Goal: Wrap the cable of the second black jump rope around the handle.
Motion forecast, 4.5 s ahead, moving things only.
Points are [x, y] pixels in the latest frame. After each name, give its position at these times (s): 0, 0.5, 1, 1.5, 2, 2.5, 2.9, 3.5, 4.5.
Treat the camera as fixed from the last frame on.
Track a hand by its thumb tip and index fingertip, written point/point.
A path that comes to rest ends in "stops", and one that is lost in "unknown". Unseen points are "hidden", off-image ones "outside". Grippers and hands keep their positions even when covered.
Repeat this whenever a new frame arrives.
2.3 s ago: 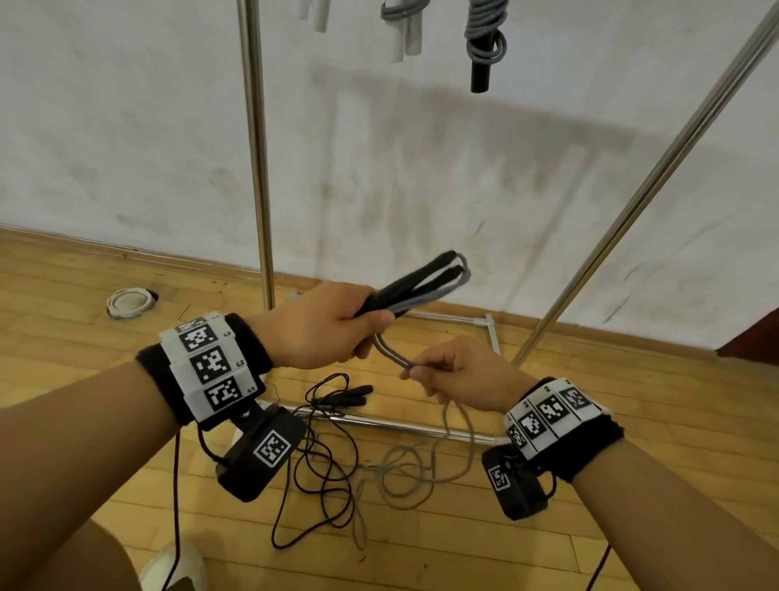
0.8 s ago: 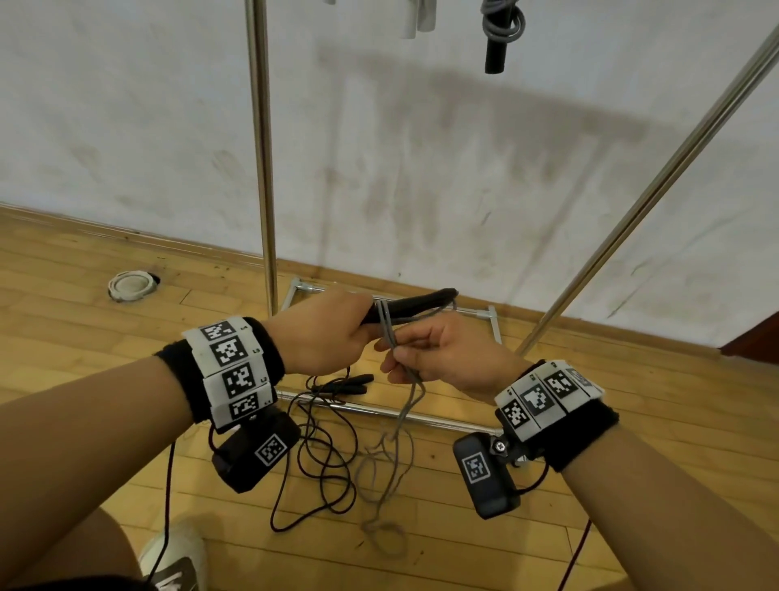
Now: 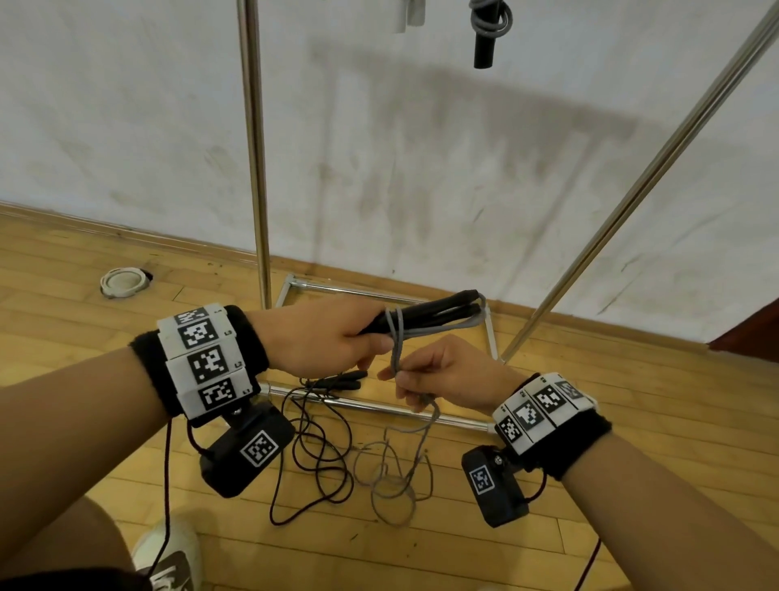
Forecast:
black-handled jump rope with gray cord: [409, 320] [415, 368] [403, 385] [392, 321] [402, 307] [411, 372] [399, 381] [396, 313] [401, 361]
left hand: [396, 338]/[386, 347] [393, 380]/[376, 384] [380, 394]/[360, 398] [379, 334]/[364, 344] [383, 330]/[374, 340] [389, 388]/[370, 394] [382, 393]/[359, 397] [378, 330]/[368, 341] [380, 373]/[362, 386]
right hand: [394, 376]/[390, 388] [409, 367]/[400, 352] [398, 341]/[408, 365] [404, 342]/[392, 340] [402, 344]/[393, 357] [419, 375]/[421, 380] [400, 338]/[418, 351] [406, 336]/[407, 340] [400, 381]/[413, 395]

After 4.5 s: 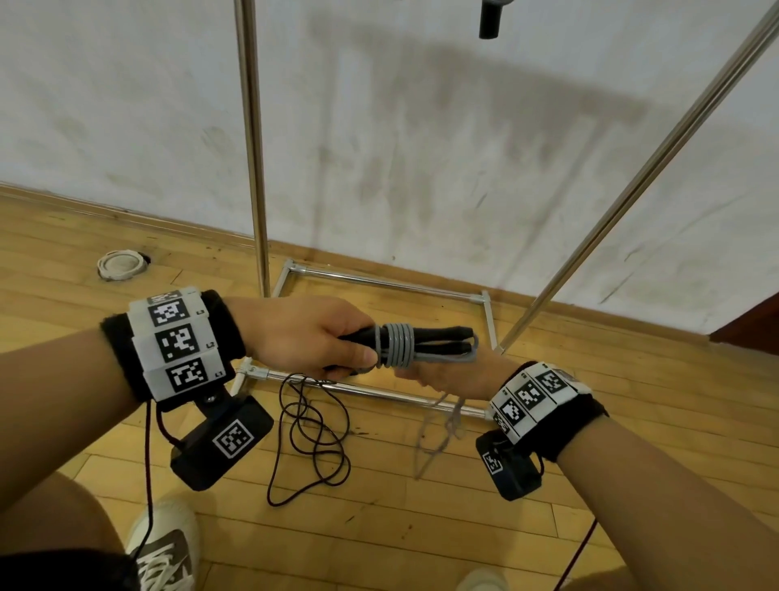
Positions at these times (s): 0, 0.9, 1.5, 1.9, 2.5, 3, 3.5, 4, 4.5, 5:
black-handled jump rope with gray cord: [398, 345] [383, 326] [390, 289] [394, 287] [398, 375] [374, 357] [384, 294] [385, 277] [386, 274] [390, 299]
left hand: [376, 356]/[358, 368] [369, 337]/[350, 347] [371, 306]/[359, 321] [372, 309]/[363, 322] [373, 387]/[356, 392] [357, 364]/[337, 373] [365, 310]/[350, 318] [364, 296]/[355, 309] [363, 292]/[355, 308] [368, 317]/[360, 331]
right hand: [397, 365]/[410, 380] [412, 326]/[413, 326] [415, 325]/[396, 320] [410, 313]/[410, 354] [405, 358]/[430, 371] [416, 318]/[422, 336] [416, 321]/[402, 330] [411, 314]/[387, 326] [420, 311]/[404, 315] [418, 330]/[396, 335]

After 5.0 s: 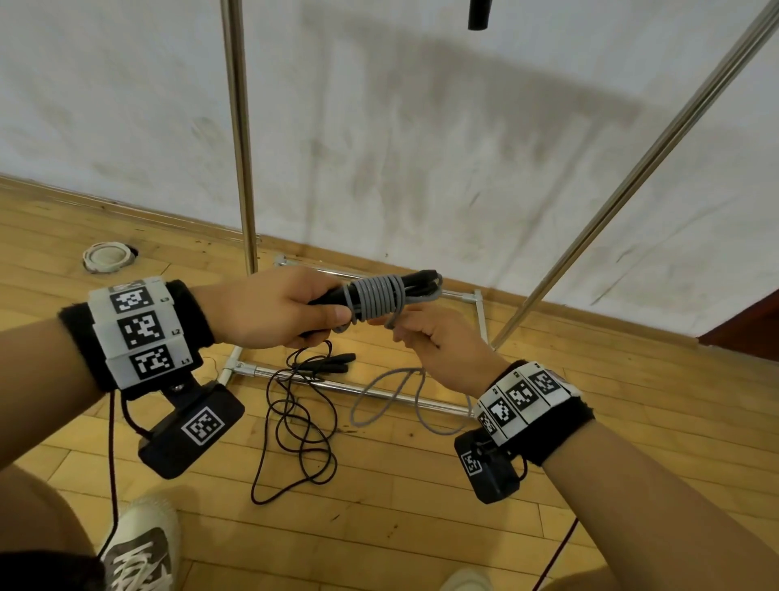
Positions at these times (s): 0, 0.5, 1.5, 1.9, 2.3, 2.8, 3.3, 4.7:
black-handled jump rope with gray cord: [374, 296] [383, 362] [377, 283] [380, 293] [376, 326] [368, 352] [372, 282] [378, 345]
left hand: [350, 313]/[342, 328] [358, 375]/[338, 381] [352, 301]/[341, 311] [355, 312]/[347, 323] [350, 338]/[334, 350] [345, 363]/[327, 369] [346, 301]/[336, 311] [352, 359]/[336, 364]
right hand: [403, 328]/[380, 333] [406, 330]/[432, 337] [406, 305]/[388, 301] [408, 316]/[395, 321] [416, 333]/[407, 348] [412, 315]/[426, 327] [420, 305]/[404, 296] [407, 319]/[415, 326]

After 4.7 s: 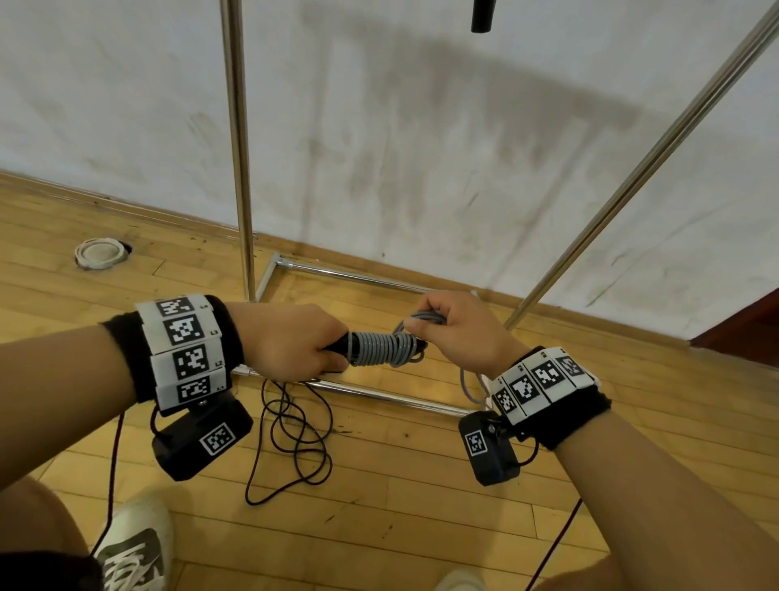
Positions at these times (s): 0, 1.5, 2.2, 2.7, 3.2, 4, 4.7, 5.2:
black-handled jump rope with gray cord: [376, 347] [381, 341] [375, 354] [374, 286] [386, 300] [383, 389] [380, 300] [387, 283]
left hand: [349, 361]/[333, 366] [352, 353]/[334, 361] [349, 365]/[330, 371] [350, 301]/[337, 315] [359, 320]/[350, 333] [356, 396]/[335, 400] [362, 315]/[340, 324] [363, 301]/[353, 318]
right hand: [405, 322]/[414, 329] [391, 358]/[394, 365] [410, 307]/[411, 334] [399, 312]/[386, 321] [394, 340]/[374, 334] [389, 359]/[402, 368] [394, 306]/[379, 326] [398, 300]/[383, 325]

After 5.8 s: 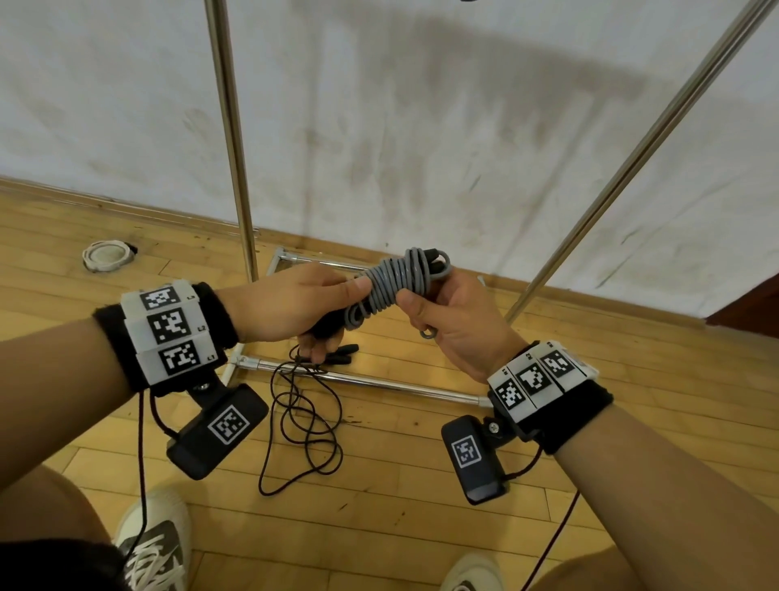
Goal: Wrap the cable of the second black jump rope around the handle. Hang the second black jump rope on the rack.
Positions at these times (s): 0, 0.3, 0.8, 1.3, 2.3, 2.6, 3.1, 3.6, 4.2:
black-handled jump rope with gray cord: [383, 285] [383, 277] [364, 294] [363, 302] [354, 318] [354, 324] [365, 321] [368, 293] [361, 299]
left hand: [371, 280]/[356, 323] [368, 267]/[385, 269] [387, 288]/[382, 287] [387, 290]/[385, 299] [385, 339]/[362, 334] [387, 333]/[371, 343] [391, 343]/[353, 330] [386, 323]/[371, 292] [389, 281]/[372, 304]
right hand: [397, 290]/[392, 271] [392, 271]/[392, 266] [370, 327]/[360, 291] [404, 299]/[406, 286] [379, 326]/[383, 310] [384, 326]/[383, 305] [391, 306]/[382, 304] [416, 254]/[410, 263] [392, 264]/[396, 263]

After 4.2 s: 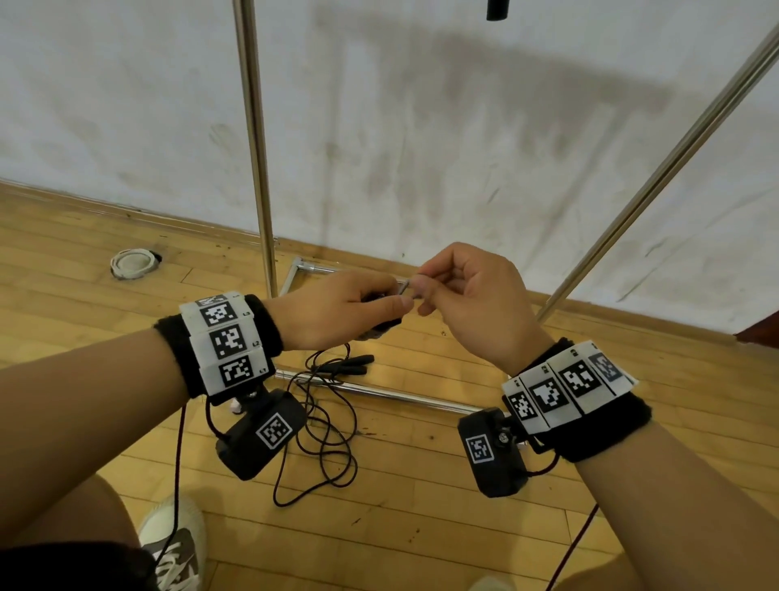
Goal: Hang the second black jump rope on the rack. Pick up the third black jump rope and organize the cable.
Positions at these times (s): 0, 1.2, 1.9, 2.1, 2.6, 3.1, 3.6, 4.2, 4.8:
black-handled jump rope with gray cord: [380, 312] [413, 307] [557, 129] outside outside outside outside hidden hidden
all-black jump rope: [323, 420] [323, 420] [323, 420] [323, 420] [323, 420] [323, 420] [323, 420] [323, 420] [340, 340]
left hand: [411, 296]/[393, 319] [447, 234]/[453, 240] outside outside outside outside [388, 309]/[385, 313] [324, 350]/[325, 354] [335, 363]/[334, 361]
right hand: [414, 280]/[419, 279] [475, 221]/[489, 210] outside outside outside outside [427, 301]/[432, 300] [362, 364]/[358, 364] [360, 364]/[359, 357]

